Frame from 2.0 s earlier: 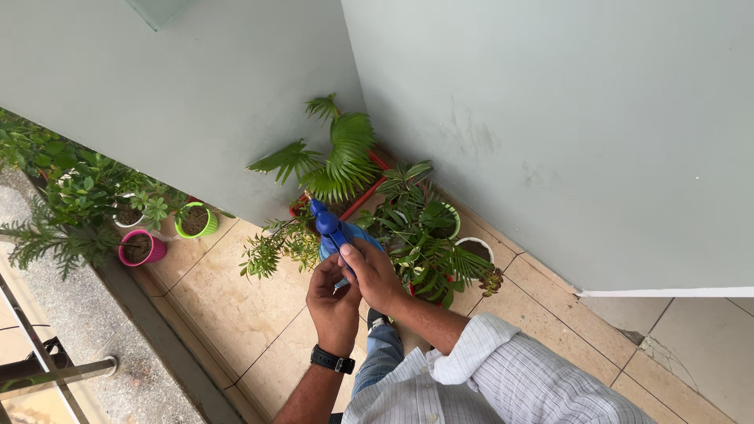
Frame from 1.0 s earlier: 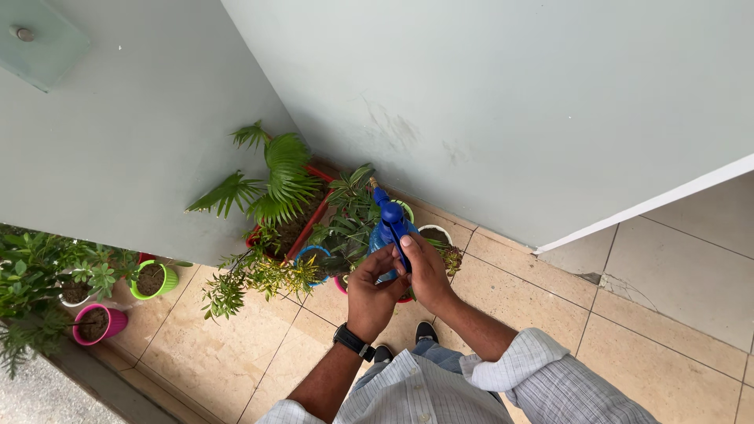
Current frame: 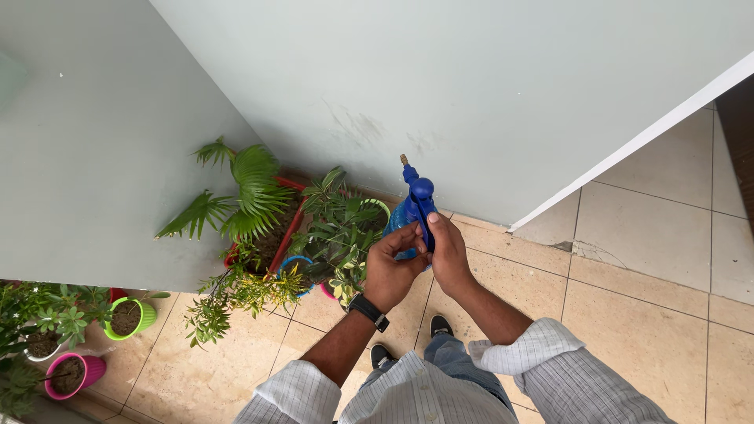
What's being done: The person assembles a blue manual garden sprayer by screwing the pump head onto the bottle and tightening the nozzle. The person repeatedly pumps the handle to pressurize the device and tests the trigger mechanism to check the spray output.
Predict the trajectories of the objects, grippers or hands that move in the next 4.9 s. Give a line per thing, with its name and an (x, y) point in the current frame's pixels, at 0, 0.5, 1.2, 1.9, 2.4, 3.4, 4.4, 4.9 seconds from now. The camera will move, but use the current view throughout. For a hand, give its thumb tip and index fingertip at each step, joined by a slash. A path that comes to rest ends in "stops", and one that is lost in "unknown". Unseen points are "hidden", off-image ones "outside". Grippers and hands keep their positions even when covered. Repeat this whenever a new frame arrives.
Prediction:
blue pump garden sprayer: (415, 211) (431, 185) (429, 170) (424, 162) (418, 165) (380, 177) (262, 217) (218, 253)
left hand: (429, 259)/(423, 225) (448, 230)/(436, 197) (450, 214)/(433, 177) (448, 209)/(427, 163) (442, 217)/(419, 170) (433, 249)/(392, 198) (320, 287)/(282, 239) (227, 278)/(231, 271)
right hand: (436, 215)/(422, 234) (451, 184)/(438, 207) (450, 164)/(438, 188) (446, 150)/(435, 175) (439, 148)/(428, 176) (399, 157)/(393, 183) (272, 199)/(275, 222) (226, 241)/(230, 262)

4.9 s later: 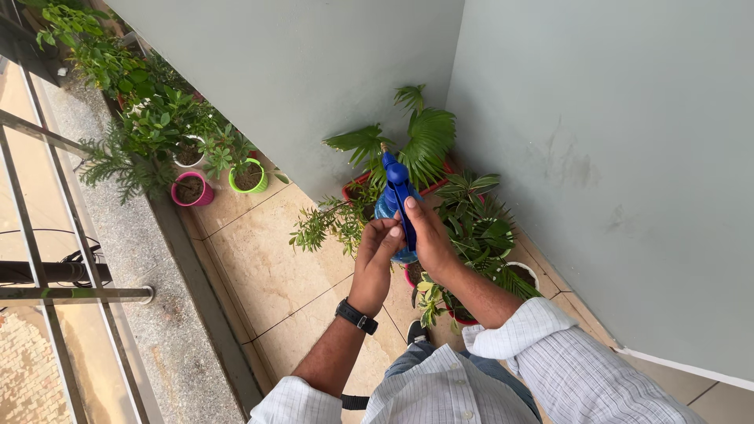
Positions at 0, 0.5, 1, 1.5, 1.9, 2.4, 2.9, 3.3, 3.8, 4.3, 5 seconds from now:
blue pump garden sprayer: (398, 205) (393, 194) (396, 182) (399, 187) (388, 184) (387, 171) (384, 171) (382, 172) (389, 169) (375, 165) (382, 162)
left hand: (395, 232)/(397, 226) (388, 193)/(394, 206) (383, 184)/(394, 188) (379, 180)/(395, 190) (378, 172)/(395, 181) (381, 158)/(393, 181) (372, 151)/(382, 175) (367, 150)/(377, 176) (379, 154)/(387, 177) (367, 153)/(376, 176) (373, 150)/(382, 175)
right hand: (414, 201)/(397, 216) (407, 198)/(388, 199) (400, 195)/(399, 197) (393, 197)/(405, 205) (397, 199)/(397, 181) (397, 202)/(393, 171) (420, 211)/(415, 180) (432, 221)/(427, 190) (392, 201)/(392, 162) (379, 202)/(379, 160) (387, 200)/(386, 160)

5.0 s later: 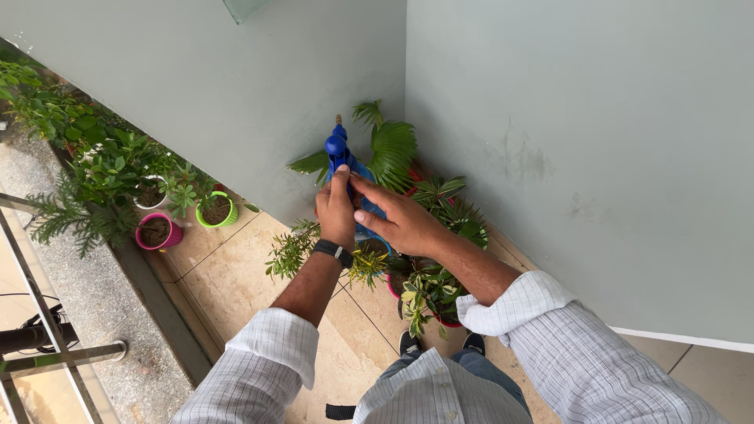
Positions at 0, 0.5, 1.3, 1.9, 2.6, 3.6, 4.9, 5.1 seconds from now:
blue pump garden sprayer: (350, 178) (395, 177) (436, 178) (377, 184) (326, 162) (340, 153) (455, 154) (469, 155)
left hand: (340, 167)/(351, 190) (387, 168)/(395, 191) (431, 169)/(442, 190) (373, 178)/(387, 197) (329, 165)/(338, 184) (344, 151)/(353, 171) (465, 153)/(458, 178) (477, 154)/(468, 180)
right hand: (357, 216)/(353, 176) (403, 216)/(401, 177) (456, 214)/(448, 175) (399, 221)/(390, 181) (334, 205)/(337, 165) (343, 192)/(352, 155) (450, 199)/(470, 161) (462, 200)/(484, 164)

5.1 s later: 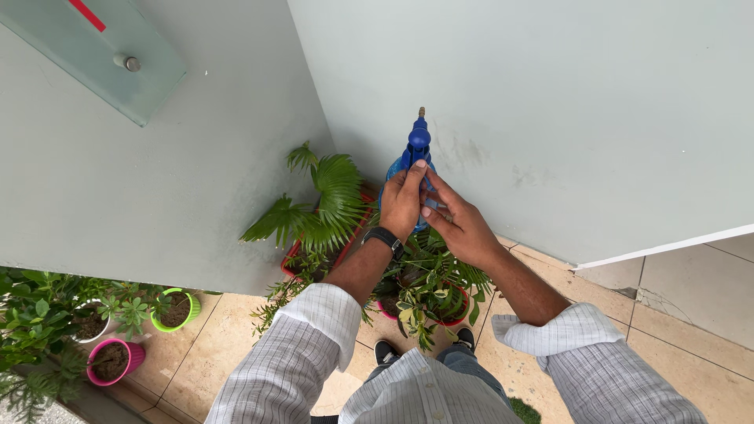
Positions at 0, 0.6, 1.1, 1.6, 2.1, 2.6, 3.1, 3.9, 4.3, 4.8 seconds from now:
blue pump garden sprayer: (413, 166) (454, 175) (495, 190) (531, 209) (549, 244) (531, 259) (506, 276) (455, 275) (421, 265) (365, 245)
left hand: (421, 162)/(422, 188) (461, 170)/(460, 194) (504, 184)/(500, 210) (539, 207)/(530, 232) (555, 239)/(543, 263) (536, 253)/(528, 275) (501, 270)/(499, 293) (450, 273)/(456, 293) (416, 263)/(424, 282) (360, 242)/(372, 261)
right hand: (424, 209)/(430, 169) (464, 214)/(470, 177) (506, 229)/(513, 192) (532, 252)/(547, 216) (538, 288)/(565, 252) (522, 301)/(547, 265) (508, 322)/(520, 283) (468, 322)/(469, 283) (439, 310)/(434, 271) (382, 286)/(374, 240)

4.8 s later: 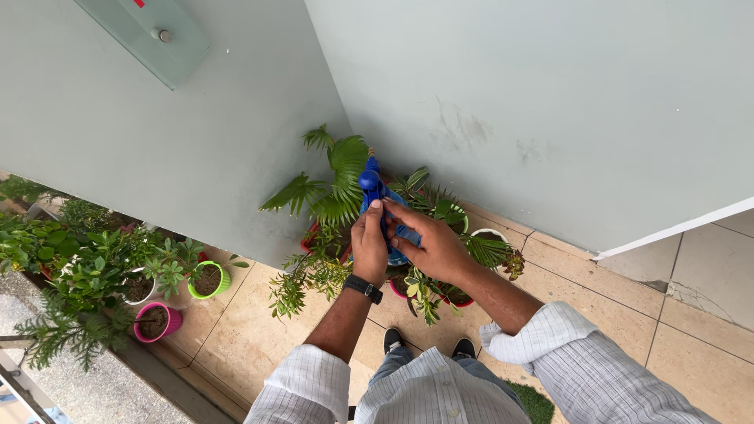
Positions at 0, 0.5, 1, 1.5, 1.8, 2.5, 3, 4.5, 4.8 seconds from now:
blue pump garden sprayer: (378, 205) (331, 197) (306, 195) (293, 192) (286, 191) (280, 182) (282, 179) (292, 174) (285, 189)
left hand: (374, 203)/(386, 223) (329, 196)/(341, 213) (302, 193)/(317, 211) (290, 189)/(306, 208) (282, 187)/(299, 206) (278, 179)/(292, 198) (279, 175)/(293, 195) (288, 174)/(306, 191) (285, 193)/(301, 204)
right hand: (393, 243)/(387, 199) (347, 237)/(339, 192) (321, 236)/(309, 188) (311, 234)/(298, 185) (306, 233)/(292, 183) (300, 229)/(287, 175) (301, 225)/(288, 172) (312, 223)/(300, 169) (306, 232)/(290, 180)

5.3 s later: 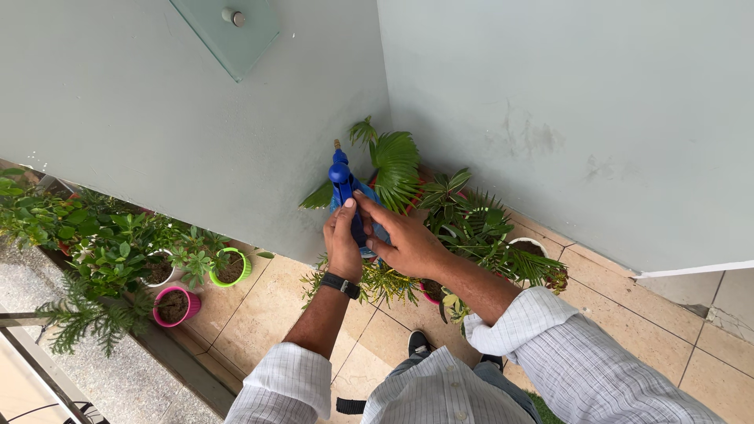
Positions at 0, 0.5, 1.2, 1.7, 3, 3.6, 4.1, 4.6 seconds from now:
blue pump garden sprayer: (349, 199) (345, 207) (357, 216) (366, 216) (408, 228) (451, 253) (486, 270) (525, 271)
left hand: (348, 200)/(363, 213) (343, 206)/(363, 223) (354, 217)/(369, 237) (362, 219)/(376, 239) (403, 233)/(413, 258) (452, 263)/(452, 288) (488, 280)/(485, 305) (525, 280)/(521, 307)
right hand: (369, 244)/(359, 190) (367, 253)/(358, 195) (377, 264)/(368, 208) (384, 266)/(377, 209) (421, 280)/(421, 227) (457, 310)/(467, 261) (489, 323)/(505, 274) (532, 327)/(547, 276)

